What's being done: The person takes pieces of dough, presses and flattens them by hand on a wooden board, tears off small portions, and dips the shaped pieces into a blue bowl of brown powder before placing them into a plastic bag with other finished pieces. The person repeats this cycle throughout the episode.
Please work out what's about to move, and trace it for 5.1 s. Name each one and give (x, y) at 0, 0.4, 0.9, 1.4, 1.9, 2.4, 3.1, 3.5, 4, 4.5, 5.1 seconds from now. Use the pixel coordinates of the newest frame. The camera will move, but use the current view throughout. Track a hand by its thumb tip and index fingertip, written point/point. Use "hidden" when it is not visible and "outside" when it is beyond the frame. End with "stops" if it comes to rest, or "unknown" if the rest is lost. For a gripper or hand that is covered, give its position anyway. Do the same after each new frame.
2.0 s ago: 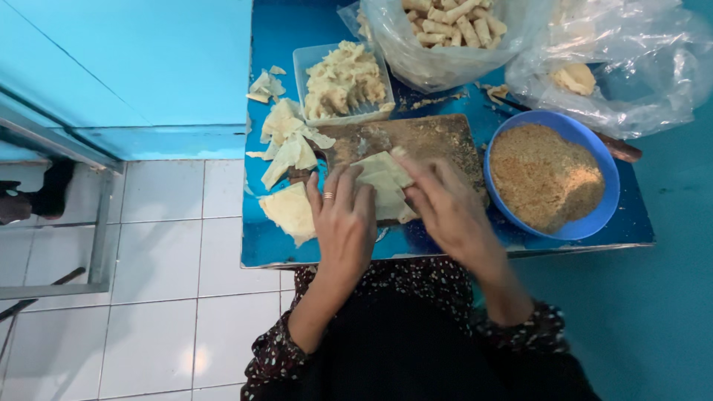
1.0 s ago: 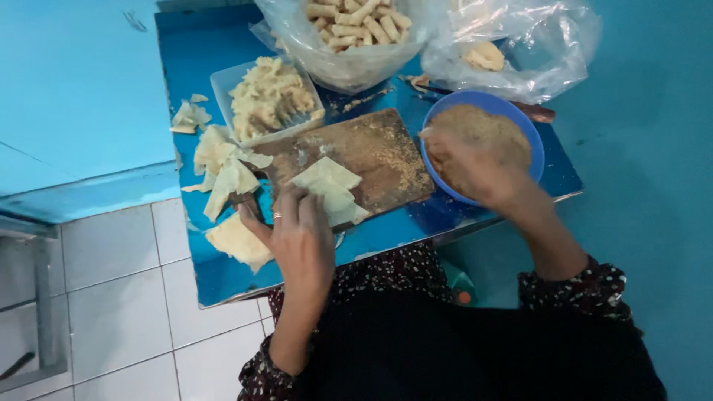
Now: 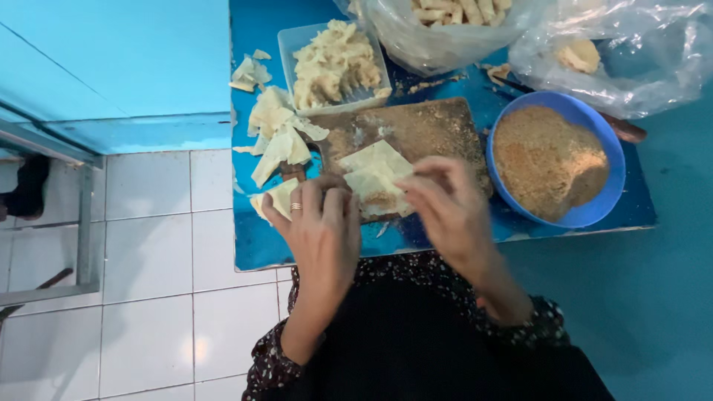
thin dough wrapper: (381, 193) (380, 194) (383, 194) (383, 196) (385, 192) (380, 183) (379, 188) (380, 180) (384, 173) hidden hidden
thin dough wrapper: (379, 170) (379, 170) (379, 170) (379, 170) (379, 170) (379, 170) (379, 170) (379, 170) (381, 204) (401, 204) (427, 197)
left hand: (353, 196)/(346, 198) (355, 203)/(359, 188) (371, 199)/(370, 186) (371, 204)/(372, 199) (385, 211)/(372, 204) (377, 203)/(372, 197) (368, 190)/(363, 189) (366, 196)/(365, 192) (366, 212)/(345, 200) (382, 208)/(379, 195) (416, 195)/(408, 194)
right hand: (408, 199)/(401, 182) (419, 206)/(414, 195) (404, 201)/(400, 190) (394, 226)/(397, 197) (394, 224)/(402, 201) (395, 195)/(396, 185) (386, 199)/(386, 189) (388, 191)/(389, 178) (387, 188)/(401, 173) outside (556, 205)/(554, 191)

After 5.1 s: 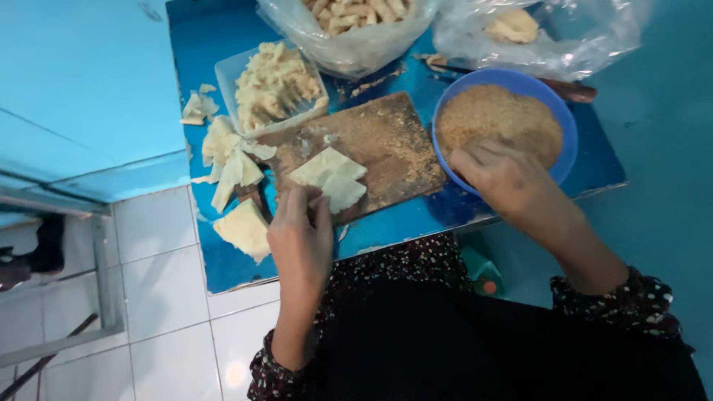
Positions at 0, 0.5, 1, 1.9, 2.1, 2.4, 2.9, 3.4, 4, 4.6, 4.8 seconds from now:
thin dough wrapper: (343, 193) (302, 194) (311, 188) (298, 191) (296, 190) (299, 194) stops
left hand: (327, 193)/(318, 193) (295, 206)/(291, 195) (299, 204)/(295, 189) (299, 212)/(296, 203) (295, 224)/(295, 204) (291, 220)/(290, 202) (301, 213)/(291, 204) (299, 207)/(291, 199) (299, 208)/(291, 200) (296, 213)/(291, 197) (291, 215)/(286, 190)
right hand: (468, 179)/(462, 166) (312, 209)/(298, 196) (332, 200)/(332, 187) (320, 197)/(314, 188) (319, 201)/(309, 191) (313, 217)/(312, 197) (313, 207)/(313, 196) (317, 215)/(311, 199) (314, 206)/(313, 196) (313, 205)/(309, 191) (307, 201)/(306, 194)

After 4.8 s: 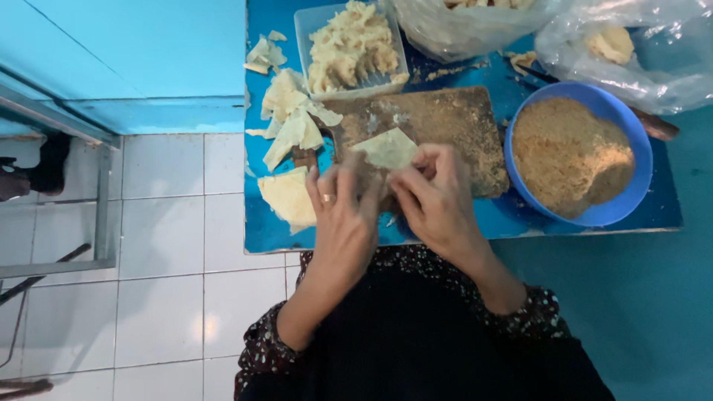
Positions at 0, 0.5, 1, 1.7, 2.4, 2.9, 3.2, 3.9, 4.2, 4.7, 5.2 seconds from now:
thin dough wrapper: (389, 177) (397, 203) hidden hidden hidden hidden hidden hidden hidden hidden hidden
thin dough wrapper: (385, 148) (385, 148) (405, 161) (424, 181) (408, 174) (402, 167) (403, 166) (406, 168) (405, 171) (407, 172) (399, 166)
left hand: (375, 196)/(377, 170) (366, 168)/(354, 148) (391, 170)/(390, 157) (431, 186)/(431, 178) (404, 176)/(403, 166) (406, 183)/(404, 175) (404, 189)/(405, 173) (404, 177)/(399, 169) (403, 187)/(403, 176) (407, 181)/(398, 171) (366, 188)/(370, 154)
right hand: (393, 185)/(395, 177) (399, 212)/(406, 202) outside (580, 198)/(587, 189) (437, 172)/(449, 158) (434, 178)/(430, 164) (435, 199)/(428, 175) (425, 178)/(425, 167) (426, 183)/(427, 174) (420, 181)/(421, 170) (413, 158)/(422, 147)

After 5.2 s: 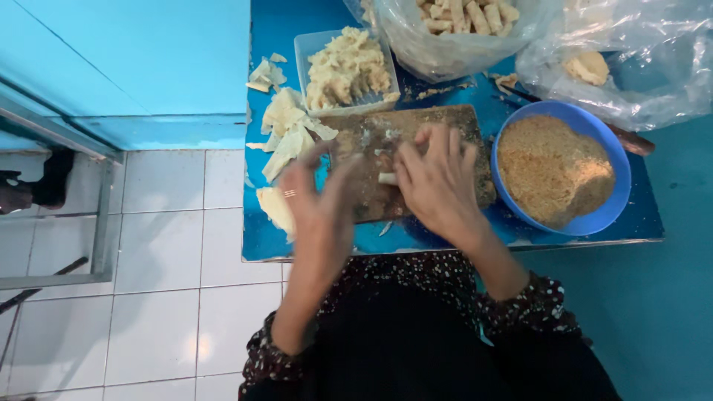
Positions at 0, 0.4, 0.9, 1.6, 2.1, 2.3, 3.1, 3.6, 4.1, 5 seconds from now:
thin dough wrapper: (388, 178) (392, 198) hidden hidden hidden hidden hidden hidden hidden hidden
stack of dough wrappers: (274, 207) (294, 207) (289, 193) (418, 163) (387, 161) (406, 156) (401, 163) (391, 174) (370, 184) (356, 188)
left hand: (351, 196)/(354, 164) (288, 202)/(279, 186) (298, 199)/(277, 184) (400, 198)/(396, 168) (382, 173)/(398, 166) (406, 195)/(415, 167) (374, 192)/(375, 149) (378, 188)/(366, 160) (387, 200)/(359, 158) (350, 183)/(336, 158)
right hand: (396, 169)/(404, 160) (400, 194)/(404, 187) (469, 55)/outside (450, 169)/(461, 120) (418, 159)/(416, 143) (427, 164)/(427, 141) (424, 176)/(427, 151) (417, 180)/(441, 133) (399, 191)/(401, 177) (421, 170)/(416, 163)

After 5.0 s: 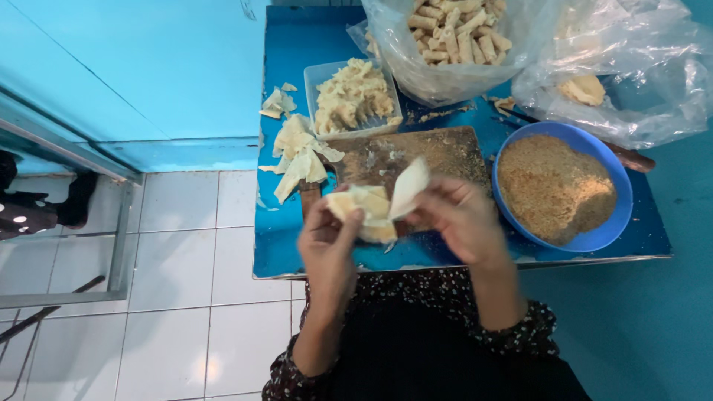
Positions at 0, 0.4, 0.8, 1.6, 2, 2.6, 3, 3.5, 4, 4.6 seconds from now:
stack of dough wrappers: (363, 212) (326, 210) (351, 216) (347, 219) (369, 217) (356, 220) (372, 227) (360, 217) (301, 225) (289, 222)
thin dough wrapper: (409, 186) (378, 189) (386, 183) stops
left hand: (357, 210)/(343, 187) (318, 215)/(298, 195) (343, 220)/(328, 209) (329, 221)/(315, 209) (353, 224)/(343, 202) (361, 237)/(352, 219) (367, 242)/(365, 231) (367, 236)/(354, 221) (287, 235)/(273, 213) (382, 238)/(378, 217)
right hand: (424, 197)/(420, 190) (387, 206)/(383, 177) (397, 202)/(395, 198) (377, 236)/(380, 216) (385, 219)/(378, 208) (379, 252)/(381, 234) (390, 237)/(387, 224) (393, 229)/(391, 218) (389, 244)/(380, 226) (364, 141)/(360, 131)

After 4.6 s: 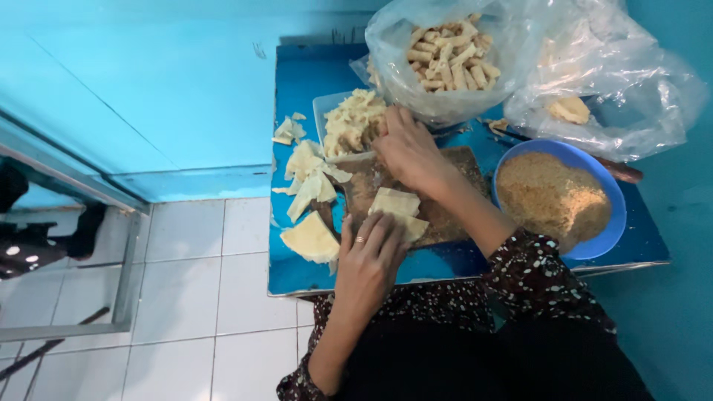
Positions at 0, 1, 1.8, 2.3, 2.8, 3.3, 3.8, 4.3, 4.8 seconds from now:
left hand: (404, 245)/(399, 226) (406, 240)/(398, 221) (386, 244)/(376, 229) (389, 237)/(381, 236) (385, 234)/(380, 235) (386, 239)/(378, 237) (403, 234)/(398, 228) (406, 231)/(402, 225) (397, 242)/(401, 230)
right hand: (381, 158)/(377, 148) (421, 202)/(377, 189) (542, 225)/(531, 207) (415, 233)/(418, 220) (429, 226)/(439, 218) (427, 229)/(438, 221) (432, 223)/(436, 213) (432, 228)/(432, 214) (428, 254)/(426, 227)

